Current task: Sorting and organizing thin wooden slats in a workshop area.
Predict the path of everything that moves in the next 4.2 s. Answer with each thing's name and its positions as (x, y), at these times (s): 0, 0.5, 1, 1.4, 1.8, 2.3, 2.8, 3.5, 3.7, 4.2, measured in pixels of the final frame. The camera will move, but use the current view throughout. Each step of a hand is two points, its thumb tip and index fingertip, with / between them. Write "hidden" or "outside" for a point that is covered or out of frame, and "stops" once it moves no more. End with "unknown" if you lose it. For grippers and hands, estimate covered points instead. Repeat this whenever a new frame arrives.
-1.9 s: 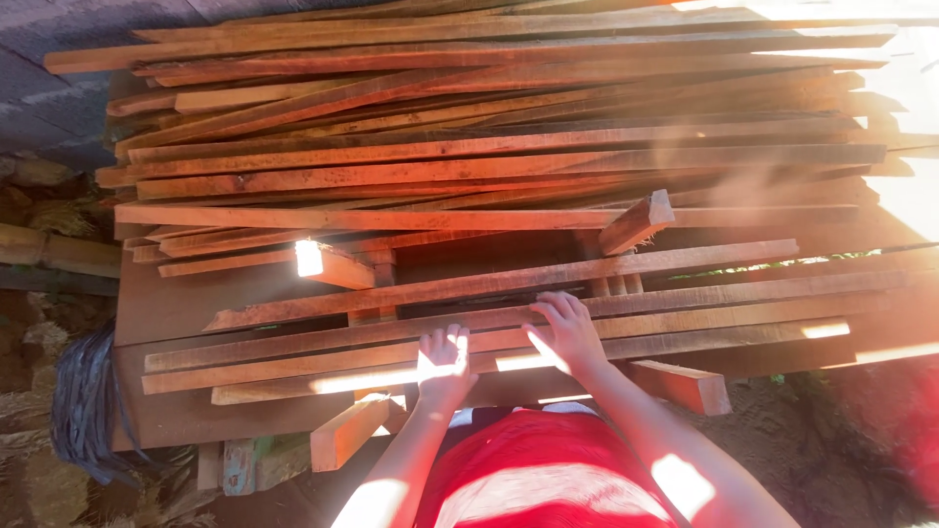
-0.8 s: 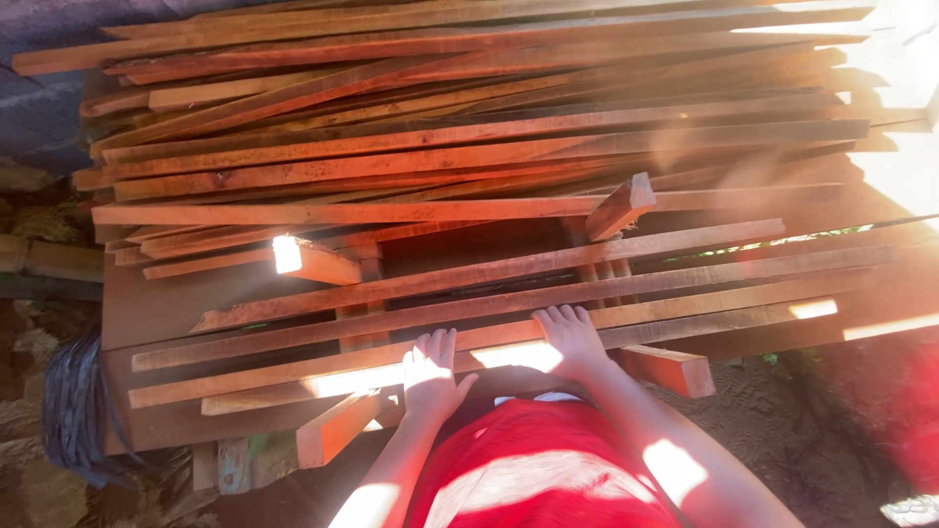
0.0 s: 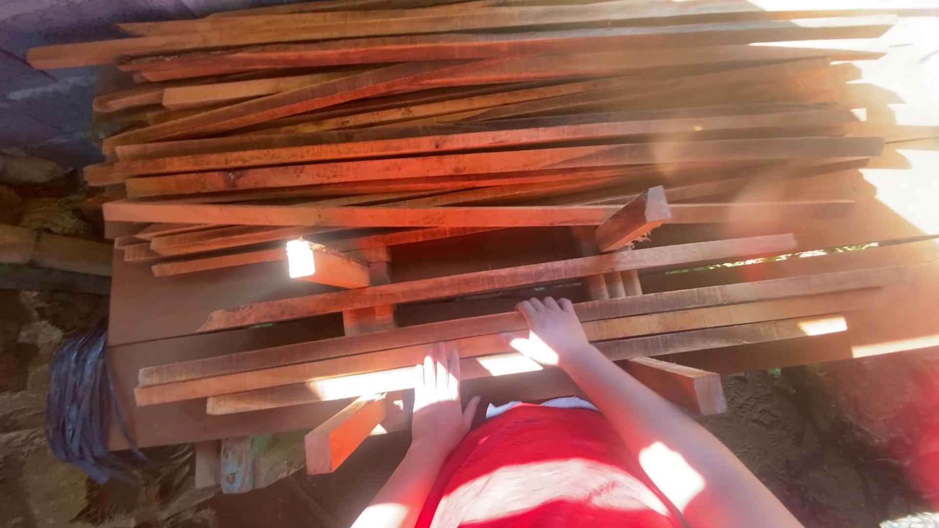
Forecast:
reddish slat with a jagged pointed end: (502, 279) (502, 279) (504, 315) stops
left hand: (477, 397)/(451, 349) (478, 401)/(453, 349) (476, 397)/(455, 348) (479, 391)/(469, 366) (481, 390)/(470, 365) (480, 387)/(470, 364) (481, 383)/(471, 359) stops
right hand: (504, 337)/(514, 305) (493, 318)/(502, 290) (495, 331)/(520, 293) (491, 337)/(516, 293) (495, 339)/(515, 297) (491, 334)/(516, 294) (491, 332)/(519, 293) (486, 312)/(517, 306) (488, 308)/(518, 303) (491, 305)/(520, 302)

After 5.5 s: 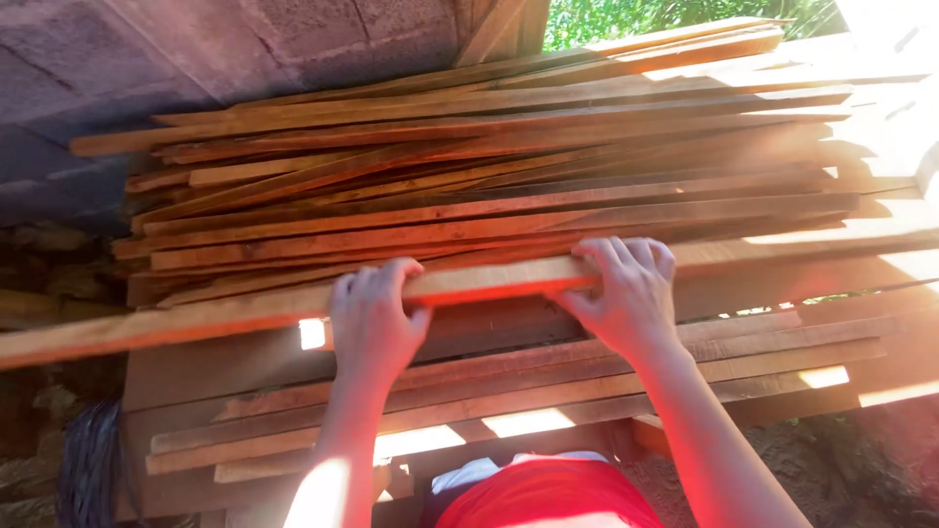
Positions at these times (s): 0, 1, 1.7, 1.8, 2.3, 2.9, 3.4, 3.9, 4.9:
smooth salmon-colored slat: (477, 283) (541, 466) (555, 466) (563, 464) (556, 463) (540, 461) stops
left hand: (420, 298)/(408, 271) (487, 490)/(470, 469) (486, 500)/(477, 472) (486, 497)/(478, 473) (481, 496)/(483, 474) (485, 487)/(473, 457) (487, 491)/(474, 465) (487, 489)/(479, 460) (512, 479)/(492, 458)
right hand: (586, 275)/(583, 247) (569, 482)/(582, 449) (591, 484)/(596, 461) (596, 466)/(601, 457) (600, 477)/(610, 461) (585, 485)/(579, 449) (581, 483)/(578, 453) (575, 476)/(579, 451) (565, 479)/(564, 448)

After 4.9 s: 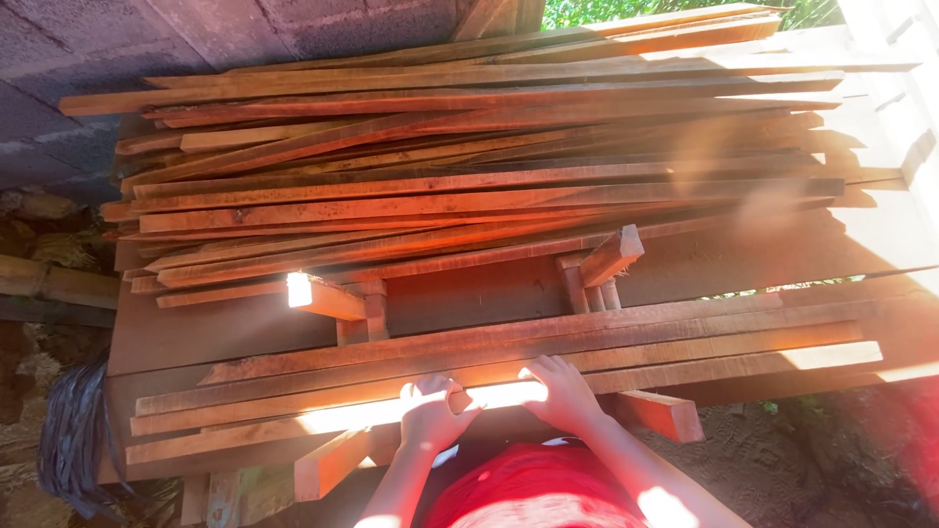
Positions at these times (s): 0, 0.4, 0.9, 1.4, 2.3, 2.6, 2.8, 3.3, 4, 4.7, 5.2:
extra-long tan wooden slat: (484, 76) (484, 76) (484, 76) (442, 77) (467, 293) (468, 339) (470, 345) (483, 363) (492, 366) stops
left hand: (475, 407)/(459, 390) (463, 278)/(455, 271) (397, 115)/(375, 79) (400, 133)/(379, 95) (419, 339)/(404, 305) (427, 369)/(412, 345) (427, 366)/(417, 349) (436, 375)/(418, 356) (473, 396)/(456, 357) (480, 401)/(454, 370) (481, 397)/(454, 354)
right hand: (524, 409)/(525, 382) (469, 272)/(475, 264) (466, 105)/(477, 48) (485, 117)/(487, 76) (530, 316)/(534, 280) (523, 352)/(526, 328) (521, 353)/(525, 332) (520, 358)/(525, 339) (539, 374)/(529, 344) (514, 381)/(530, 361) (513, 375)/(514, 350)

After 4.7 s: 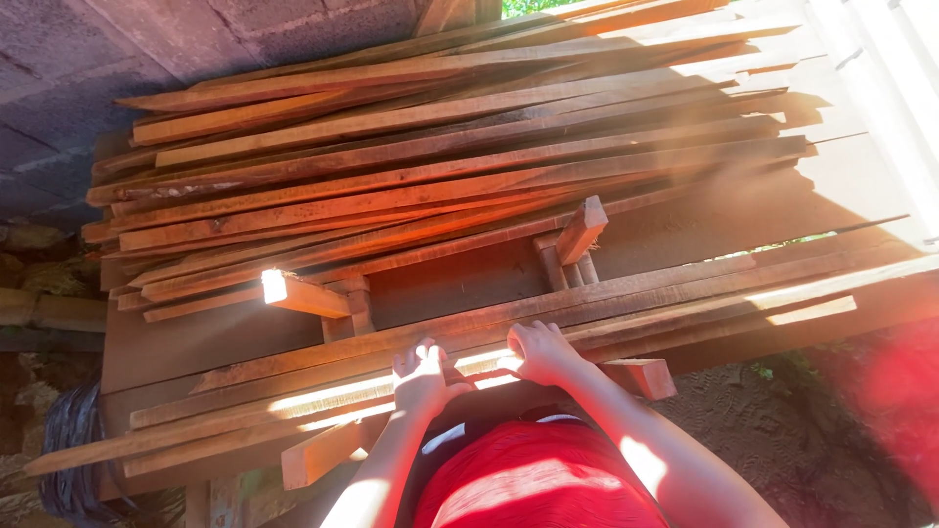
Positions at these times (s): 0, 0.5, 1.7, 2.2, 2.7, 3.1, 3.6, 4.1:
left hand: (472, 392)/(444, 363) (472, 388)/(443, 347) (471, 388)/(441, 342) (478, 397)/(459, 346) (478, 388)/(468, 346) (480, 388)/(467, 340) (476, 371)/(466, 328) (400, 197)/(390, 159)
right hand: (504, 371)/(518, 350) (503, 365)/(503, 340) (511, 361)/(497, 336) (499, 346)/(495, 312) (463, 331)/(484, 301) (461, 332)/(484, 302) (461, 334)/(481, 305) (458, 183)/(464, 140)

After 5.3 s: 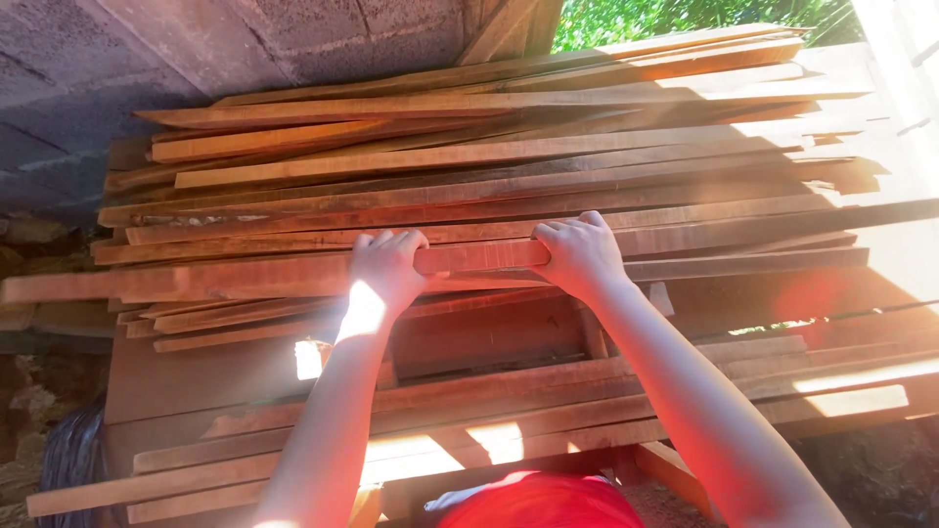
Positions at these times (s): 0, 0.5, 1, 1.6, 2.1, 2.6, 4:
reddish slat with dark knots: (487, 257) (523, 443) (531, 415) (531, 431) (545, 422) stops
left hand: (446, 280)/(421, 252) (494, 485)/(469, 444) (493, 443)/(474, 415) (494, 466)/(474, 427) (502, 479)/(477, 435) (501, 469)/(480, 424) (521, 475)/(498, 427)
right hand: (541, 246)/(549, 245) (566, 478)/(583, 439) (553, 440)/(562, 410) (560, 441)/(561, 417) (555, 457)/(566, 428) (554, 447)/(563, 419) (551, 453)/(557, 421)

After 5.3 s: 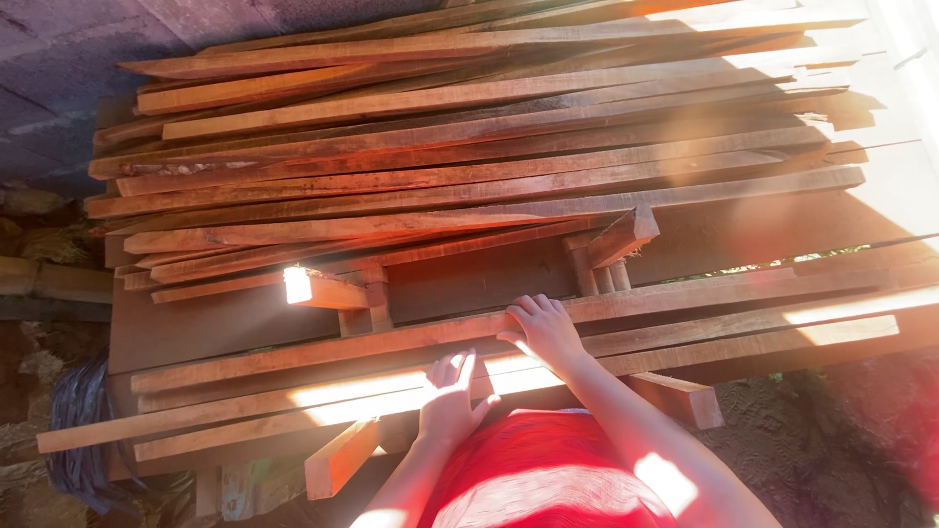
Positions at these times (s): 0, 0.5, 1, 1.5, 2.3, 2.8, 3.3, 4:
extra-long tan wooden slat: (500, 365) (493, 371) (492, 369) (489, 372) (482, 344) (469, 316) (460, 315) (473, 311)
reddish slat with dark knots: (509, 321) (497, 317) (517, 313) (508, 314) (506, 311) (470, 318) (467, 326) (498, 366)
left hand: (496, 394)/(472, 352) (498, 383)/(471, 347) (492, 379)/(473, 351) (488, 387)/(473, 358) (483, 352)/(482, 338) (463, 327)/(465, 315) (456, 330)/(456, 309) (469, 407)/(437, 359)
right hand: (501, 334)/(511, 310) (490, 330)/(496, 306) (488, 328)/(495, 305) (486, 326)/(494, 303) (476, 320)/(477, 298) (459, 333)/(464, 305) (482, 340)/(475, 312) (507, 378)/(502, 353)

